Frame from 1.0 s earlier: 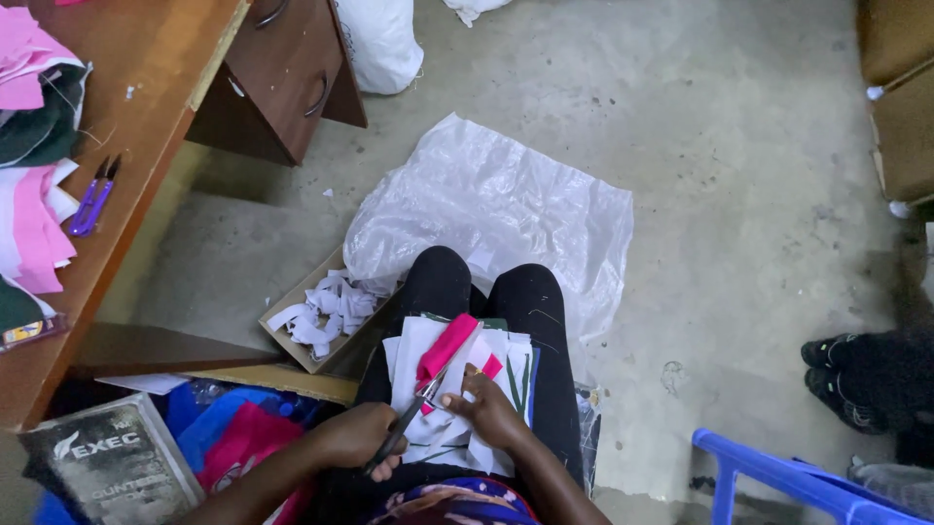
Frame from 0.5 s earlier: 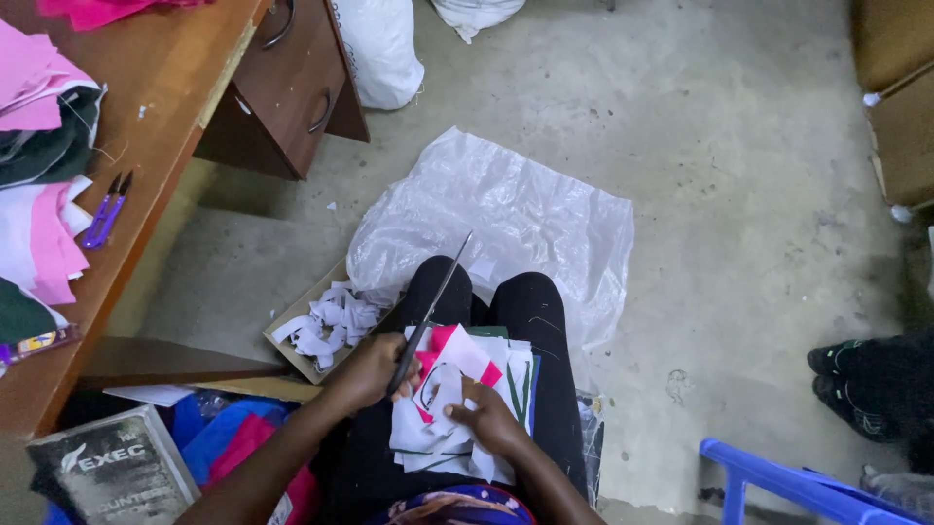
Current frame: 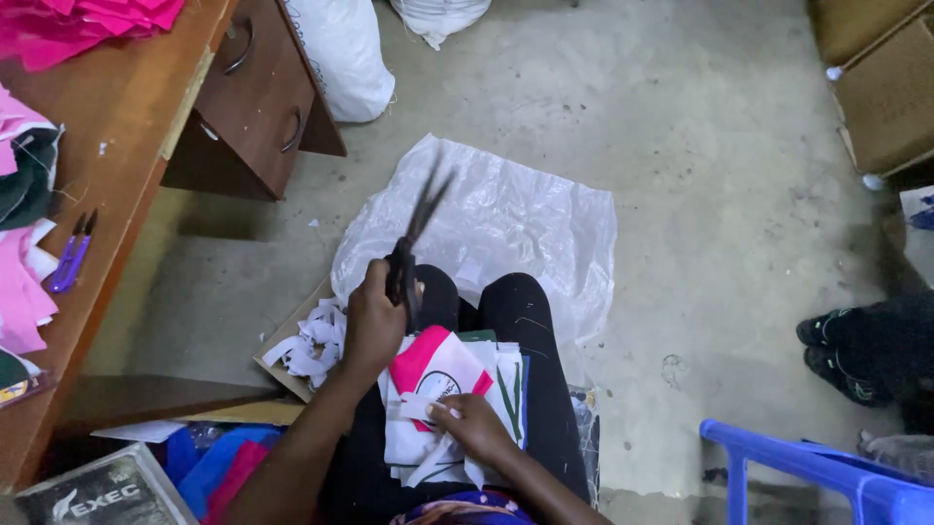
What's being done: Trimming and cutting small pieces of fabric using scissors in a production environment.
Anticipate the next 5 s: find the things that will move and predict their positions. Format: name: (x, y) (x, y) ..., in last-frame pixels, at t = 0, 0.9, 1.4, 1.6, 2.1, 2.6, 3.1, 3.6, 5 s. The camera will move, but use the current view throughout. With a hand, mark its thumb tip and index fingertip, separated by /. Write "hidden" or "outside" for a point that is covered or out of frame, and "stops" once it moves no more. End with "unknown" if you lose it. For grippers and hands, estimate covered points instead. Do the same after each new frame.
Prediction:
large black-handled scissors: (410, 244) (377, 324) (411, 325) (454, 343) (456, 350) (397, 356) (380, 475) (395, 453) (266, 433)
pink fabric piece with round logo: (433, 378) (440, 379) (438, 384) (444, 386) (446, 387) (438, 386) (433, 386) (429, 389) (322, 456)
white backing offcut strip: (435, 446) (519, 436) (471, 443) (469, 440) (474, 432) (470, 434) (453, 444) (454, 458) (525, 429)
left hand: (419, 285)/(400, 286) (414, 352)/(400, 338) (410, 370)/(401, 358) (443, 381)/(425, 365) (455, 386)/(454, 374) (383, 399)/(390, 407) outside (387, 511)/(379, 514) (270, 447)/(281, 431)
right hand: (427, 404)/(432, 429) (497, 406)/(505, 393) (457, 407)/(464, 407) (451, 400)/(450, 383) (454, 367)/(459, 381) (456, 376)/(456, 385) (446, 384)/(443, 392) (431, 406)/(432, 406) (515, 374)/(514, 398)

